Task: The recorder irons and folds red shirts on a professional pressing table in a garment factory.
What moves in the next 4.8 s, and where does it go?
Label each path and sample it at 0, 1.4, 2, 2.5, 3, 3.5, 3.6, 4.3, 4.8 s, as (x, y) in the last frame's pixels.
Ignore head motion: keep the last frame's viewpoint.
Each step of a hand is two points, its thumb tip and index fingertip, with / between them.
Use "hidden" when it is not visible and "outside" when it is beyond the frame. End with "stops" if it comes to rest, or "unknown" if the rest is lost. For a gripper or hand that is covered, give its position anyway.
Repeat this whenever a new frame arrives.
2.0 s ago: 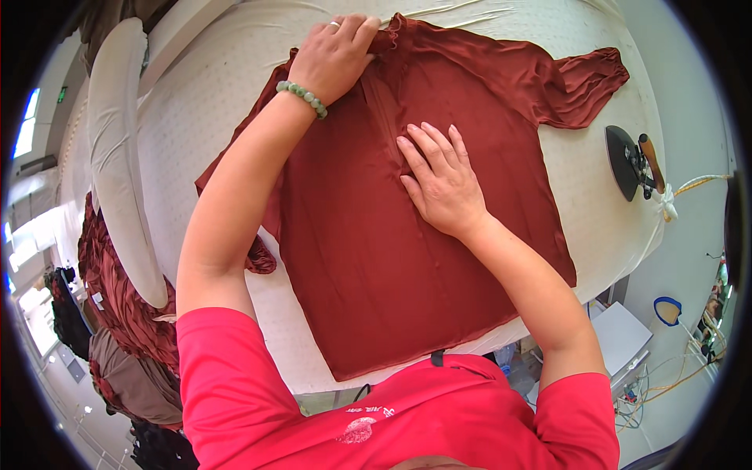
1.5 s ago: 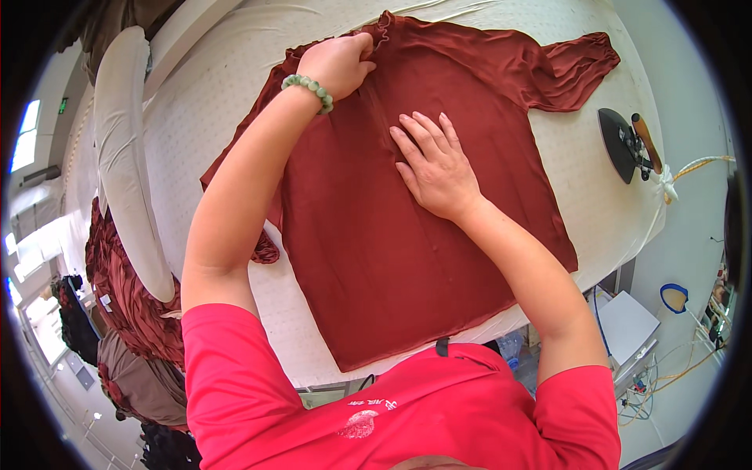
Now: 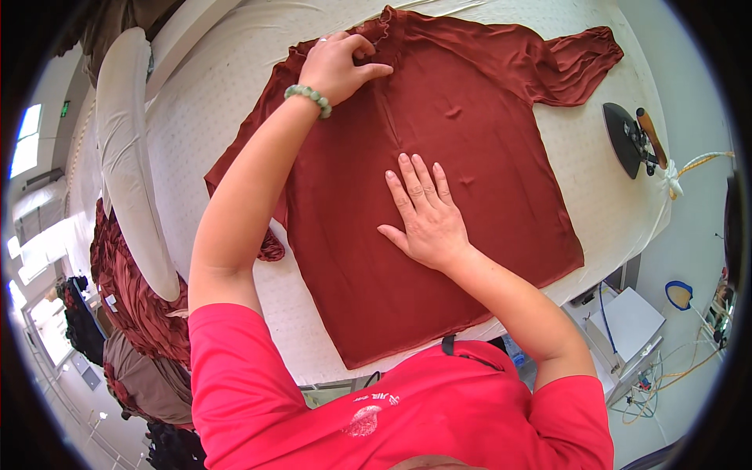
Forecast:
dark red long-sleeved shirt: (399, 182) (392, 181) (400, 178) (403, 178) (415, 173) stops
black steam iron with wooden handle: (631, 141) (631, 141) (631, 141) (631, 141) (631, 141) (631, 141) (631, 141) (631, 141) (616, 154)
left hand: (372, 63)/(364, 57) (345, 40)/(333, 26) (347, 46)/(332, 39) (341, 79)/(340, 73) (346, 80)/(388, 68) (338, 73)/(362, 65) (333, 74)/(356, 67) (434, 236)/(428, 199) (462, 270)/(454, 239)
right hand: (384, 229)/(391, 174) (381, 197)/(382, 153) (392, 129)/(381, 110) (403, 194)/(397, 161) (390, 228)/(393, 185) unknown

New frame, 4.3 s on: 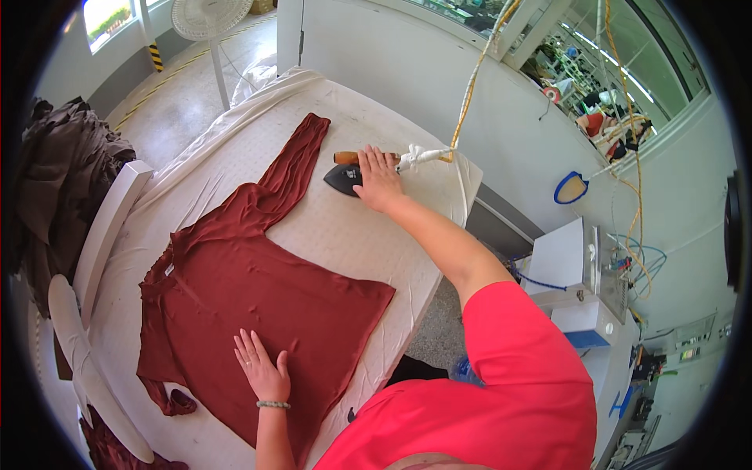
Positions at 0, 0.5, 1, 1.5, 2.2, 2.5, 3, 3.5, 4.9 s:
black steam iron with wooden handle: (355, 175) (369, 194) (298, 257) (204, 307) (190, 291) (210, 302) (335, 224) hidden (356, 168)
left hand: (279, 354)/(252, 333) (313, 364)/(285, 347) (176, 293)/(179, 279) (185, 272)/(186, 261) (183, 270)/(185, 260) (181, 270)/(183, 261) (254, 401)/(253, 397) (384, 413)/(382, 408) (420, 396)/(419, 393)
right hand: (356, 183)/(363, 152) (367, 180)/(378, 174) (308, 248)/(317, 238) (208, 305)/(216, 288) (187, 282)/(203, 269) (215, 296)/(221, 276) (338, 215)/(324, 196) (348, 160)/(345, 151) (344, 156)/(331, 149)

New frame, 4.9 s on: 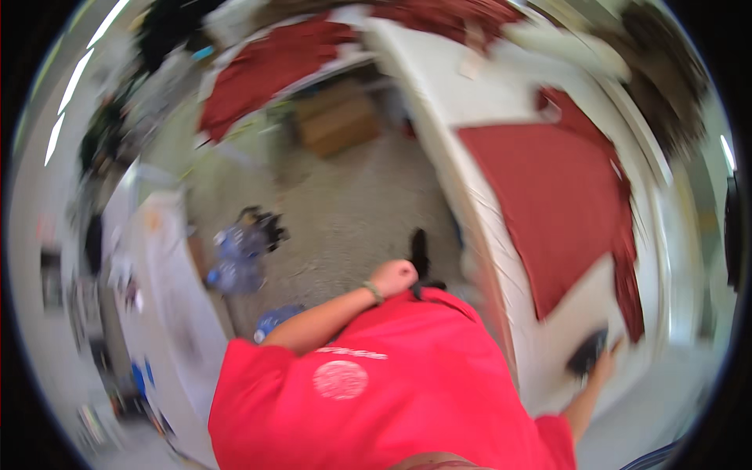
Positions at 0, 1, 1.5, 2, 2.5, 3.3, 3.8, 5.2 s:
dark red long-sleeved shirt: (558, 194) (558, 194) (558, 194) (558, 194) (558, 194) (524, 206) (534, 206) (537, 204)
left hand: (413, 275)/(412, 276) (419, 261)/(417, 265) (417, 261)/(413, 265) (425, 248)/(423, 244) (472, 125)/(460, 120) (475, 141)/(470, 129) (473, 139)/(468, 129) unknown
right hand: (602, 348)/(609, 342) (596, 351)/(590, 359) (596, 350)/(590, 361) (594, 352)/(587, 366) (531, 232)/(544, 223) (496, 233)/(500, 220) (494, 233)/(499, 224) (537, 327)/(534, 334)

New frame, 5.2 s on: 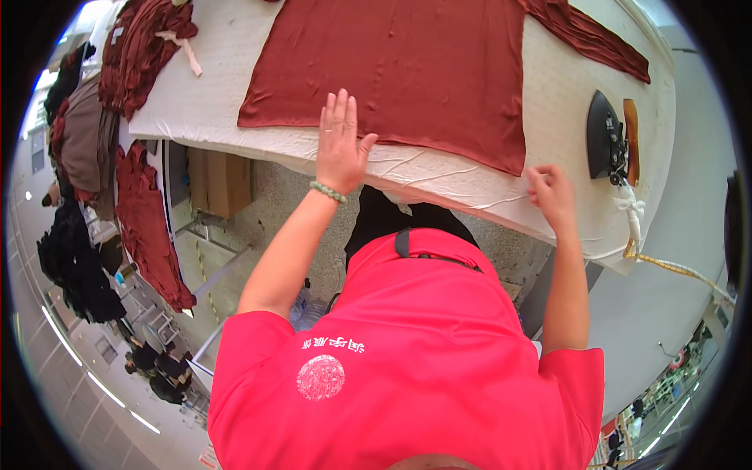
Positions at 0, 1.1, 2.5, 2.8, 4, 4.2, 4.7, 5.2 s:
dark red long-sleeved shirt: (394, 56) (405, 73) (414, 61) (413, 62) (416, 63) (417, 63) (413, 62) (396, 91)
right hand: (529, 170)/(534, 175) (393, 86)/(381, 65) unknown

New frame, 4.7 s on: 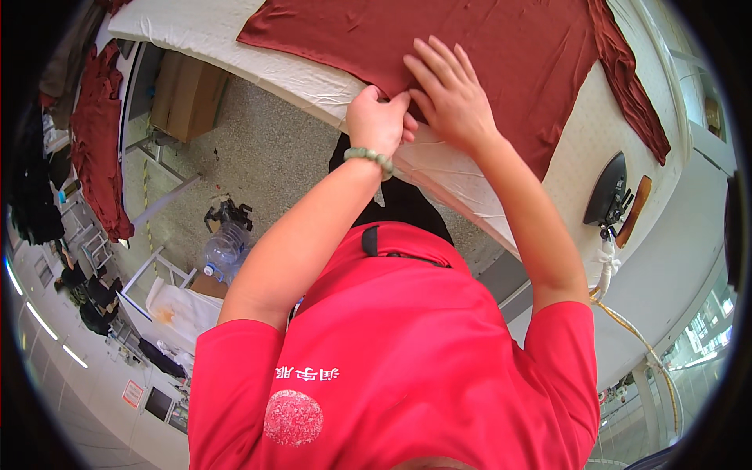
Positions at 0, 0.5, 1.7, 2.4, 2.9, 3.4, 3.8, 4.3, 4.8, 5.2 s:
dark red long-sleeved shirt: (452, 38) (421, 58) (421, 58) (421, 58) (421, 58) (421, 58) (421, 58) (421, 58) (431, 53) (425, 60)
black steam iron with wooden handle: (615, 195) (615, 195) (598, 197) (493, 14) (494, 1) (473, 33) (421, 112) (555, 199) (486, 192) (506, 209)
left hand: (403, 94)/(400, 107) (401, 126)/(403, 87) (411, 97)/(423, 48) outside outside outside (348, 9)/outside (373, 119)/(389, 92) (388, 93)/(383, 103) (400, 98)/(391, 113)
right hand: (416, 91)/(413, 55) (417, 131)/(414, 92) (597, 202)/(597, 210) (488, 50)/(520, 40) (490, 39)/(513, 32) (478, 81)/(497, 57) (431, 153)/(443, 119) (553, 215)/(570, 213) (481, 219)/(510, 192) (505, 219)/(525, 206)

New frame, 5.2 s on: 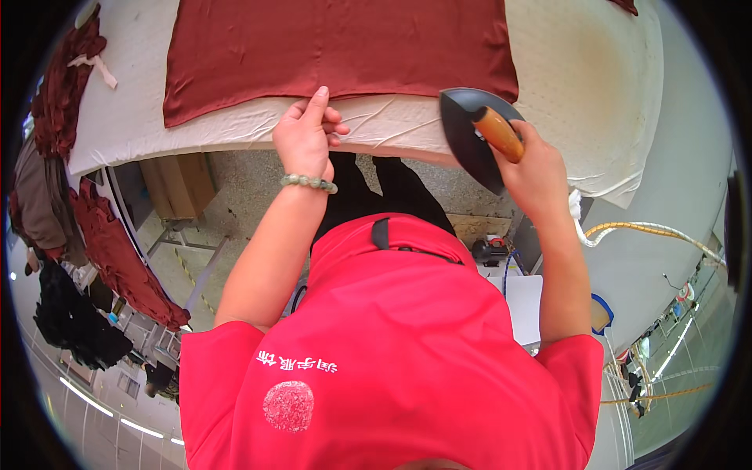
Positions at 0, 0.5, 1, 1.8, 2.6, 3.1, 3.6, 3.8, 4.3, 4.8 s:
dark red long-sleeved shirt: (335, 38) (322, 41) (306, 34) (284, 31) (295, 37) (290, 11) outside stops
black steam iron with wooden handle: (483, 136) (407, 121) (346, 117) (200, 127) (399, 97) outside outside outside (454, 37) outside
left hand: (322, 88)/(324, 106) (241, 111)/(232, 113) (186, 116)/(177, 118) (178, 122)/(174, 122) (191, 91)/(175, 93) (164, 93)/(171, 101) (174, 102)/(175, 109) (210, 65)/(196, 51) outside outside
right hand: (496, 146)/(512, 122) (418, 135)/(436, 102) (340, 154)/(384, 100) (186, 169)/(218, 119) (400, 115)/(435, 89) outside outside outside (470, 56)/(483, 25) outside

